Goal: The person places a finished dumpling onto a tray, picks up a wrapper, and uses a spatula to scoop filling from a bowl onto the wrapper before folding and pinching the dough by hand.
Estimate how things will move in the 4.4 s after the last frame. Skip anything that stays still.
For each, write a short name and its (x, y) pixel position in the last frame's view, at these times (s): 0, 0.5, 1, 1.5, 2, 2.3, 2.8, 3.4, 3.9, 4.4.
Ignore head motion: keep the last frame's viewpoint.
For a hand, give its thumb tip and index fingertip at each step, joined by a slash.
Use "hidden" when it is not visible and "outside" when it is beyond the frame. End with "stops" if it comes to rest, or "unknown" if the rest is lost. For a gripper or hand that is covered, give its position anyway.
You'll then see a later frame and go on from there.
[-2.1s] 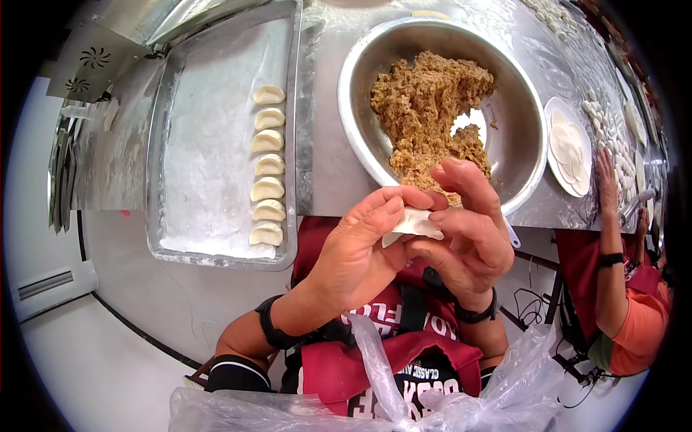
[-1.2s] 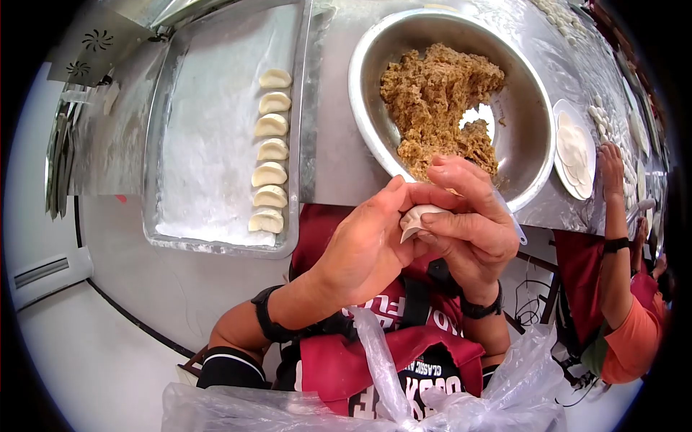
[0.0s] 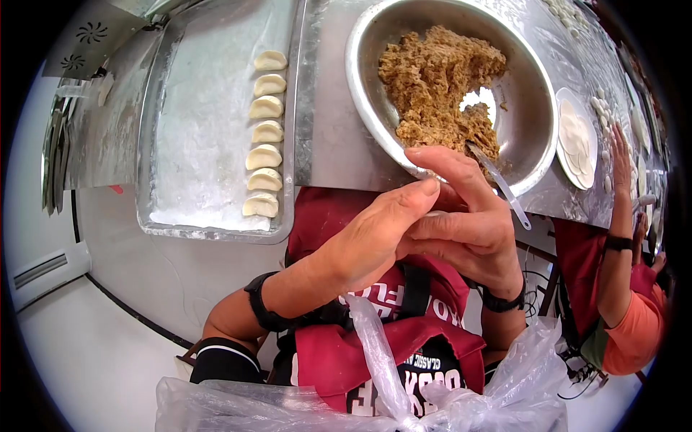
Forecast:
folded white dumpling: (432, 214) (433, 211) (438, 212) (461, 192) (455, 181) (436, 180) (251, 90) (243, 25) (270, 36) (266, 32)
left hand: (428, 177)/(466, 192) (420, 173)/(463, 194) (415, 149)/(470, 172) (409, 136)/(461, 143) (396, 131)/(452, 139) (396, 130)/(452, 136) (286, 113)/(310, 81) (256, 35)/(261, 31) (271, 46)/(281, 36) (267, 57)/(263, 40)
right hand: (416, 246)/(419, 230) (420, 249)/(419, 217) (434, 218)/(443, 196) (432, 197)/(445, 153) (424, 196)/(447, 135) (426, 182)/(443, 145) (453, 200)/(487, 151) (562, 192)/(570, 170) (553, 175)/(556, 159) (548, 173)/(551, 157)

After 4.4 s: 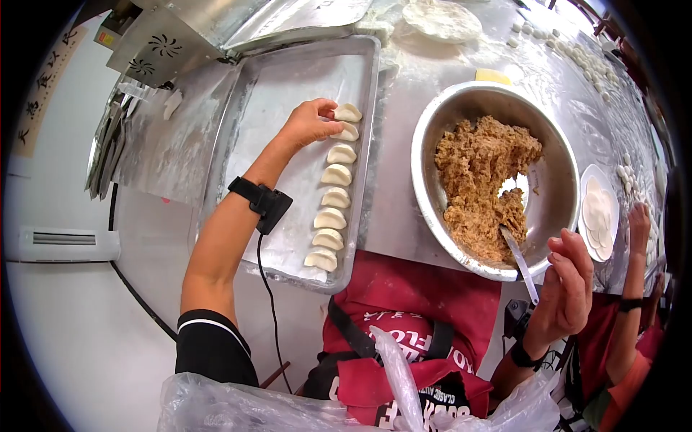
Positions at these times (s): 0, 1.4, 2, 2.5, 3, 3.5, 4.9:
round dumpling wrapper: hidden hidden hidden (593, 208) (595, 212) (581, 259) (437, 271)
flat metal spatula: (520, 265) (520, 265) (520, 265) (520, 265) (520, 265) (520, 265) (516, 245)
left hand: (341, 128)/(337, 108) (333, 115)/(346, 109) (331, 115)/(335, 95) (384, 258)/(407, 231) (475, 299)/(485, 286) (485, 277)/(496, 260) (433, 259)/(443, 250)
right hand: (551, 265)/(555, 253) (563, 264)/(567, 255) (633, 242)/(636, 230) (603, 210)/(605, 207) (607, 205)/(606, 202) (603, 252)/(611, 237) (535, 253)/(535, 246)

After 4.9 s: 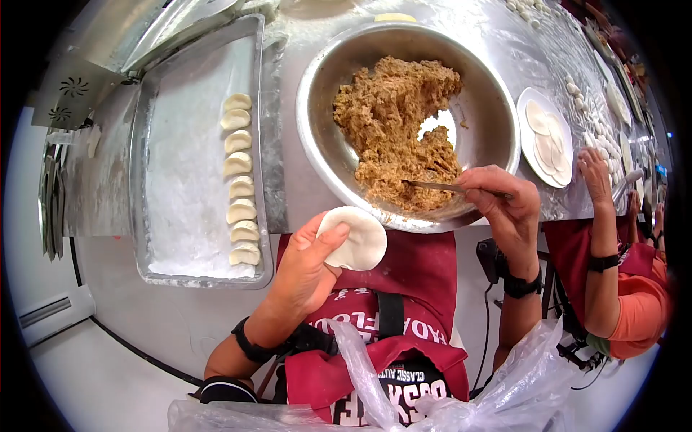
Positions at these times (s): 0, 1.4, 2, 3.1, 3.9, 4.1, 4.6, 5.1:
round dumpling wrapper: (353, 239) (352, 213) (358, 221) (343, 234) (351, 231) (355, 231) (365, 238) (369, 240)
flat metal spatula: (449, 188) (411, 232) (405, 238) (414, 199) (437, 205) (436, 204) (424, 235) (444, 209)
left hand: (342, 227)/(355, 214) (315, 188)/(356, 181) (326, 195)/(364, 187) (319, 214)/(340, 207) (329, 208)/(353, 199) (334, 207)/(358, 198) (342, 208)/(371, 203) (350, 212)/(376, 207)
right hand: (470, 192)/(467, 184) (465, 289)/(465, 278) (467, 253)/(463, 241) (446, 209)/(443, 204) (491, 208)/(483, 200) (491, 206)/(483, 199) (484, 245)/(478, 235) (488, 229)/(489, 221)

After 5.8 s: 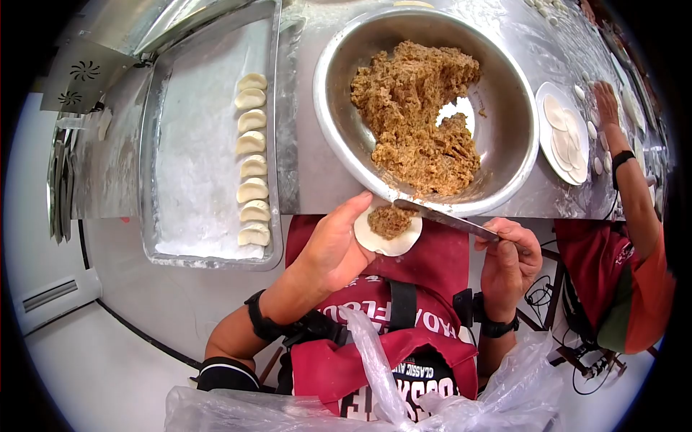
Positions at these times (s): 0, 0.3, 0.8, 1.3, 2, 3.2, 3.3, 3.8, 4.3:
round dumpling wrapper: (388, 225) (388, 227) (373, 221) (386, 227) (386, 228) (389, 237) (391, 243) (375, 238) (379, 222)
flat metal spatula: (449, 220) (443, 230) (407, 254) (463, 205) (419, 245) (474, 195) stops
left hand: (367, 192)/(398, 189) (365, 192)/(396, 190) (348, 197)/(380, 192) (370, 198)/(396, 192) (367, 200)/(400, 198) (404, 265)/(409, 207) (409, 283)/(414, 208) (396, 251)/(406, 215) (390, 238)/(390, 201)
right hand: (504, 245)/(504, 232) (485, 256)/(484, 252) (445, 299)/(448, 291) (511, 226)/(509, 216) (459, 294)/(461, 288) (408, 254)/(416, 240) (403, 251)/(410, 238) (394, 238)/(400, 226) (411, 239)/(429, 206)

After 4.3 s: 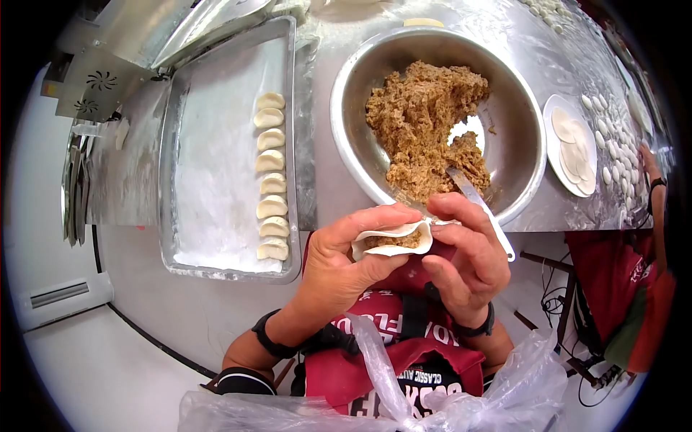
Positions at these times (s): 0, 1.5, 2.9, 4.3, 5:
left hand: (402, 256)/(403, 221) (407, 258)/(399, 199) (404, 256)/(409, 212) (405, 260)/(415, 211) (399, 259)/(409, 214)
right hand: (421, 257)/(438, 227) (400, 254)/(416, 230) (404, 250)/(413, 232) (405, 253)/(414, 234) (402, 252)/(408, 238)

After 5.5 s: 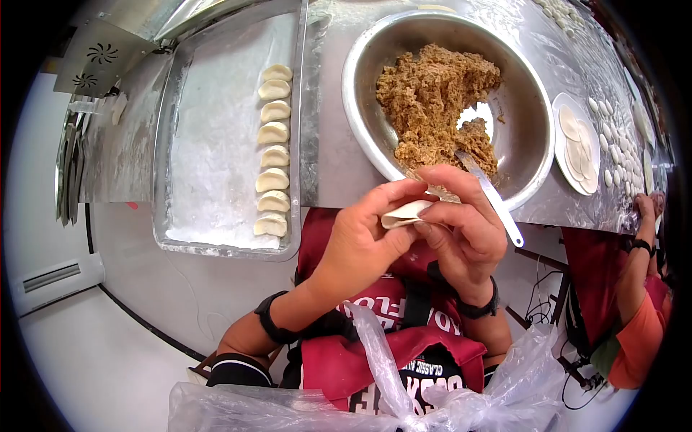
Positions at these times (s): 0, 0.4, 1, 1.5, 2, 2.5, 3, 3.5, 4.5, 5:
round dumpling wrapper: (407, 215) (406, 216) (410, 218) (409, 230) (428, 240) (424, 244) (425, 253) (428, 262) (423, 239) (414, 230)
left hand: (414, 228)/(420, 181) (409, 230)/(420, 182) (412, 230)/(420, 184) (406, 241)/(420, 191) (413, 236)/(430, 202) (405, 214)/(436, 208) (381, 197)/(439, 218) (390, 203)/(441, 221) (396, 202)/(437, 208) (400, 200)/(438, 199)
right hand: (415, 229)/(424, 209) (415, 224)/(425, 209) (417, 229)/(427, 210) (411, 234)/(416, 217) (426, 232)/(434, 215) (420, 236)/(424, 221) (418, 246)/(422, 228) (414, 257)/(415, 236) (416, 248)/(417, 224) (418, 235)/(416, 213)

